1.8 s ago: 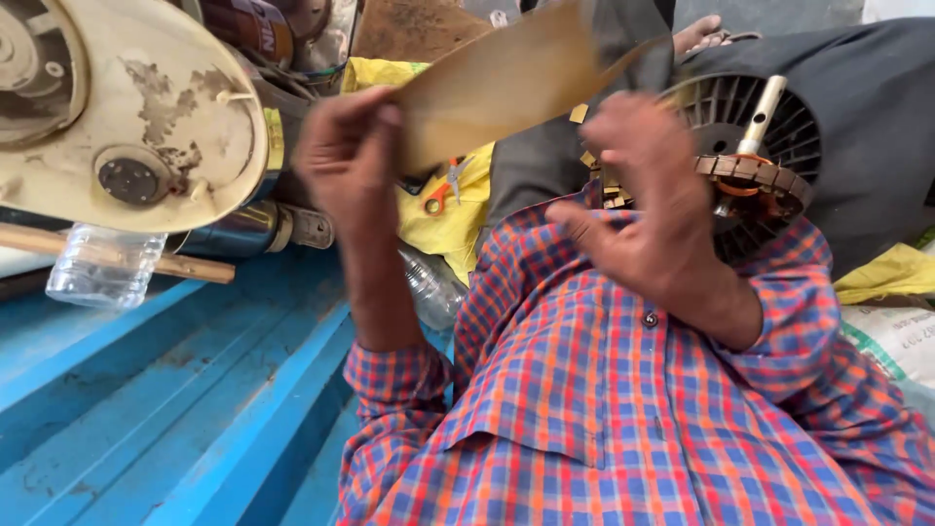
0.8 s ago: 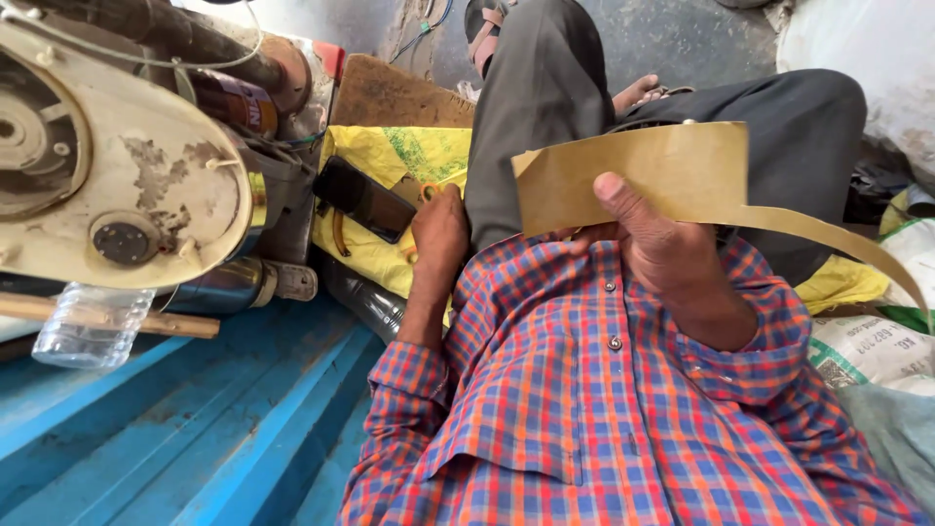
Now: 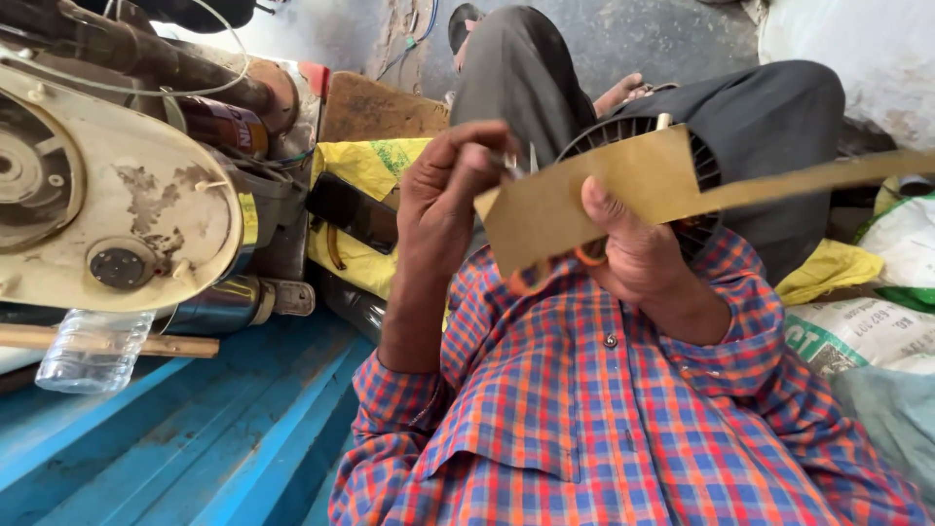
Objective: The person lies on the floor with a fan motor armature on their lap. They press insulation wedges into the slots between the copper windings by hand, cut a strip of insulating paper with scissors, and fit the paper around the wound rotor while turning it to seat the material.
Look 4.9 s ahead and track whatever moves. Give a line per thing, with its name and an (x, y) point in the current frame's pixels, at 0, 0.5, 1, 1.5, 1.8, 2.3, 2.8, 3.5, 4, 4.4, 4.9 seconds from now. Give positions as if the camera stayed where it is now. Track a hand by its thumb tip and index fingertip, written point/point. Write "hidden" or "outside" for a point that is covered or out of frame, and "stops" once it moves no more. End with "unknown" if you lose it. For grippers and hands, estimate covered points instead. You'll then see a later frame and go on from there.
tan insulating paper sheet with a narrow tail: (596, 197) (561, 121) (651, 99) (690, 146) (689, 151) (688, 154) (693, 166) (696, 180) (702, 225) (710, 213) (671, 190)
orange-handled scissors: (546, 256) (567, 285) (579, 294) (598, 263) (595, 265) (592, 268) (599, 266) (607, 269) (616, 270) (609, 270) (586, 270)
small tan insulating paper strip: hidden hidden hidden hidden hidden hidden hidden hidden (595, 240) (594, 238) (556, 222)
left hand: (484, 157)/(497, 138) (466, 170)/(465, 140) (515, 151)/(509, 131) (559, 174)/(554, 156) (560, 174)/(555, 158) (563, 177)/(555, 165) (567, 186)/(560, 174) (576, 201)/(572, 176) (583, 204)/(584, 191) (584, 207)/(582, 185) (567, 193)/(577, 178)
right hand: (598, 188)/(555, 175) (572, 306)/(550, 260) (624, 333)/(565, 233) (601, 310)/(574, 229) (600, 308)/(574, 229) (598, 312)/(573, 234) (603, 304)/(587, 232) (602, 300)/(590, 234) (609, 308)/(600, 254) (603, 301)/(593, 258) (592, 304)/(573, 252)

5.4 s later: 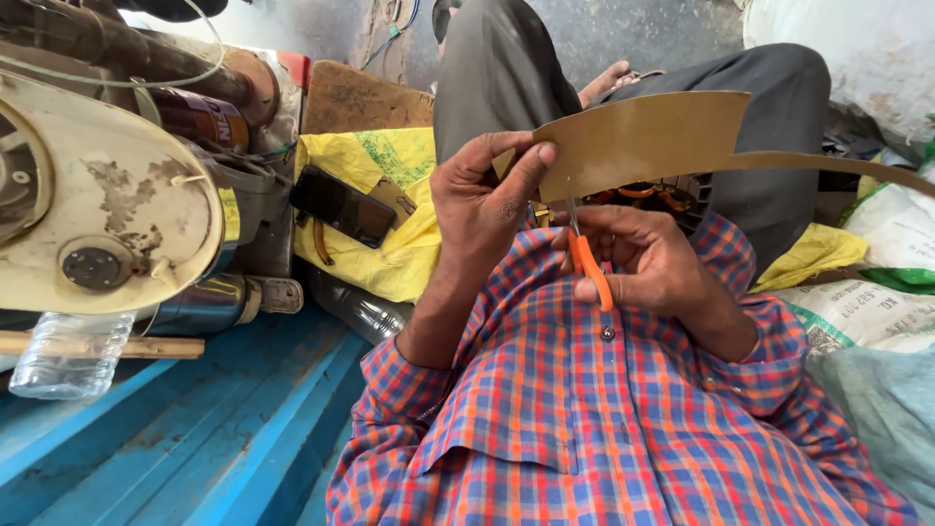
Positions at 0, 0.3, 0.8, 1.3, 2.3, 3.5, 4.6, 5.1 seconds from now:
tan insulating paper sheet with a narrow tail: (646, 139) (645, 138) (646, 142) (657, 161) (679, 209) (420, 184) stops
copper-wound fan motor armature with shaft: (640, 194) (640, 194) (640, 194) (640, 194) (640, 194) (640, 194) (667, 150) (661, 171)
small tan insulating paper strip: (503, 164) (507, 165) (509, 170) (519, 183) (531, 200) hidden hidden hidden
left hand: (544, 152)/(538, 142) (547, 154)/(543, 145) (548, 155)/(542, 146) (561, 175)/(555, 162) (575, 193)/(572, 177) (405, 249)/(392, 261) (583, 174)/(583, 169) (585, 213)/(588, 201)
right hand: (584, 291)/(563, 217) (581, 281)/(563, 207) (583, 282)/(566, 208) (585, 279)/(573, 207) (590, 288)/(586, 239) (744, 303)/(766, 288) (694, 182)/(717, 145) (696, 197)/(711, 173)

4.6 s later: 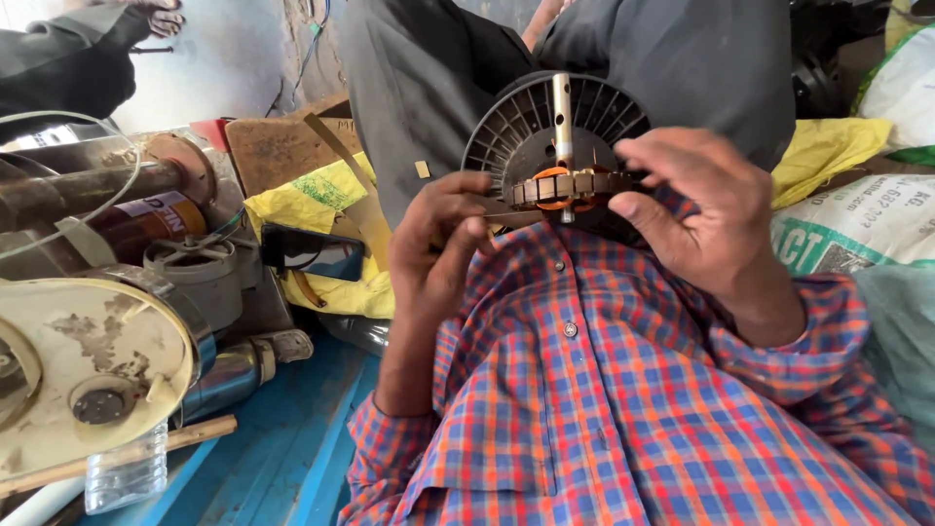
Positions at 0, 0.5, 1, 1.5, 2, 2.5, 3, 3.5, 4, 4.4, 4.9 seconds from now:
copper-wound fan motor armature with shaft: (565, 187) (571, 203) (560, 163) (570, 165) (570, 165) (570, 165) (583, 162) (575, 174) (580, 166) stops
small tan insulating paper strip: hidden hidden hidden (579, 202) (588, 192) (594, 175) (608, 157) (596, 159) (586, 161) stops
small tan insulating paper strip: hidden hidden hidden hidden hidden hidden hidden hidden hidden (595, 224) (624, 185)
left hand: (493, 226)/(491, 219) (510, 260)/(508, 249) (489, 199)/(489, 192) (550, 207)/(541, 199) (598, 222)/(569, 188) (589, 192)/(567, 170) (520, 163)/(477, 95) (449, 215)/(458, 180) (577, 271)/(610, 238) (568, 227)/(560, 214) (613, 201)/(603, 170)
right hand: (612, 201)/(624, 157) (625, 205)/(628, 184) (615, 171)/(622, 138) (613, 195)/(625, 179) (599, 203)/(615, 181) (594, 193)/(624, 157) (593, 186)/(625, 100) (575, 198)/(571, 158) (599, 285)/(591, 268) (632, 223)/(637, 214) (648, 195)/(676, 157)

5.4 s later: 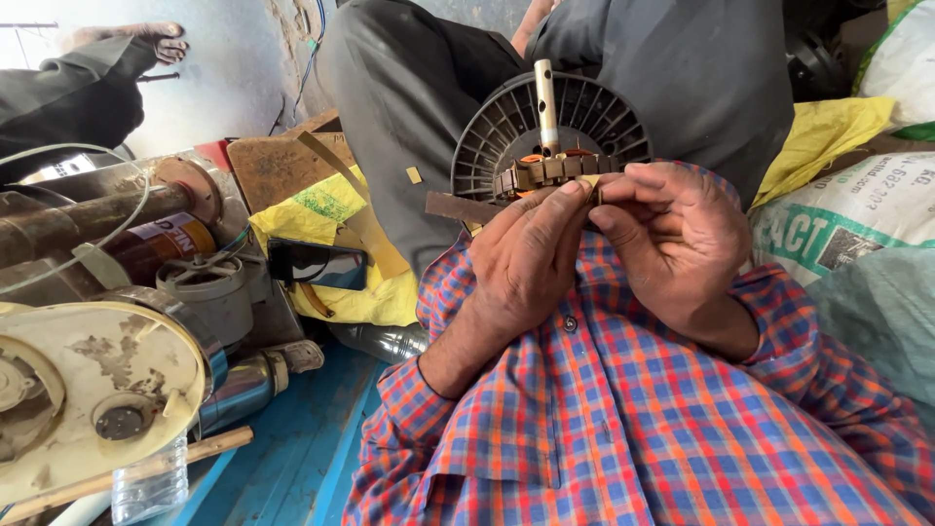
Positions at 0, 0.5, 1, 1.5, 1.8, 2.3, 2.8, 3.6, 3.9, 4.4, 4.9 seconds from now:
copper-wound fan motor armature with shaft: (552, 172) (552, 172) (566, 165) (582, 176) (587, 173) (572, 178) (553, 184) (561, 177) (566, 172) (526, 185) (525, 180)
small tan insulating paper strip: (552, 168) (552, 168) hidden hidden hidden hidden (552, 183) (548, 183) (541, 182) (529, 181) (518, 179)
small tan insulating paper strip: (596, 183) (588, 164) (591, 158) hidden hidden hidden (584, 172) (594, 170) (592, 171) hidden hidden
left hand: (583, 202)/(572, 180) (578, 185)/(563, 161) (557, 167)/(582, 128) (611, 172)/(591, 165) (615, 169)/(604, 164) (607, 190)/(563, 204) (479, 188)/(497, 161) (529, 223)/(529, 202) (543, 224)/(531, 217) (493, 209)/(472, 163) (520, 201)/(467, 146)
right hand: (602, 212)/(633, 165) (597, 182)/(635, 132) (577, 181)/(602, 95) (592, 188)/(593, 142) (595, 191)/(598, 141) (592, 178)/(591, 153) (550, 214)/(563, 126) (540, 209)/(531, 135) (541, 203)/(530, 136) (527, 213)/(517, 189) (528, 209)/(522, 179)

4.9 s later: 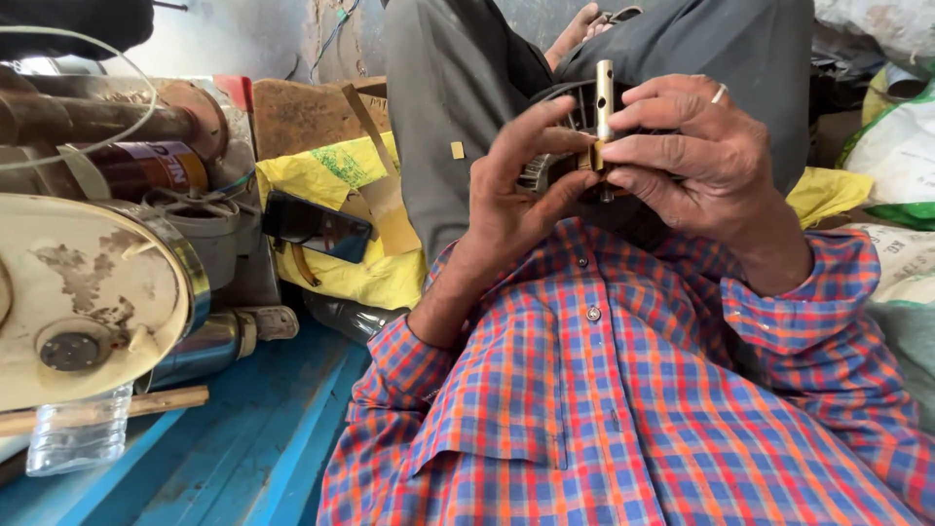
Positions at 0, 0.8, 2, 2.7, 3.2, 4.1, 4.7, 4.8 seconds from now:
small tan insulating paper strip: hidden (648, 152) (631, 178) (654, 144) stops
left hand: (594, 177)/(565, 107) (595, 164)/(599, 146) (602, 193)/(621, 151) (463, 167)/(454, 139) (427, 169)/(419, 150) outside outside outside
right hand: (604, 185)/(609, 152) (654, 176)/(674, 143) (632, 172)/(653, 139) (814, 176)/(828, 154) (811, 173)/(814, 160) outside outside outside

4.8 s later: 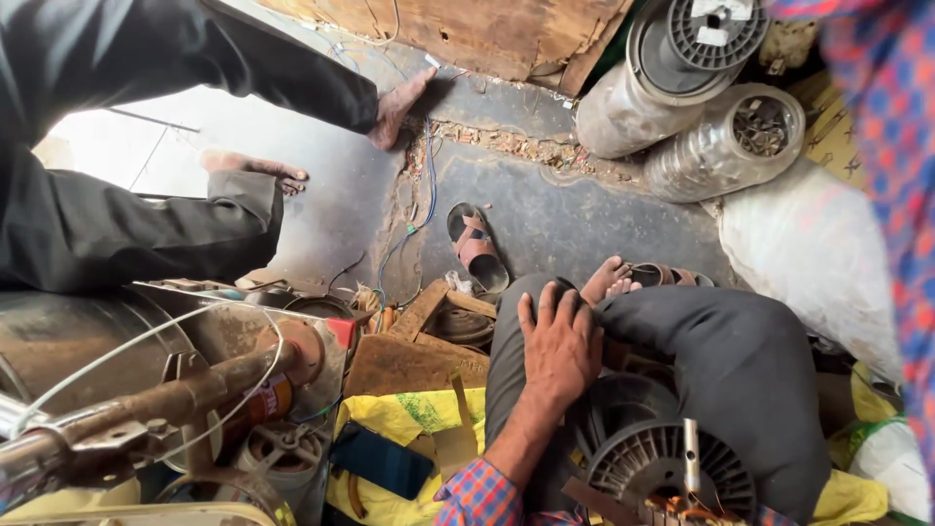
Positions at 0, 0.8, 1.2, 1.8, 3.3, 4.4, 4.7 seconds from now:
copper-wound fan motor armature with shaft: (690, 510) (690, 510) (690, 510) (690, 510) (669, 513) (660, 500) (668, 507)
small tan insulating paper strip: (674, 478) (674, 478) (674, 478) hidden hidden (649, 474) hidden
small tan insulating paper strip: (722, 503) (722, 503) (722, 503) (722, 503) hidden (701, 495) (708, 510)
left hand: (599, 329)/(586, 298) (601, 436)/(596, 423) outside outside outside outside outside
right hand: (636, 54)/(631, 70) (761, 372)/(713, 378) outside/(889, 473) outside outside outside outside

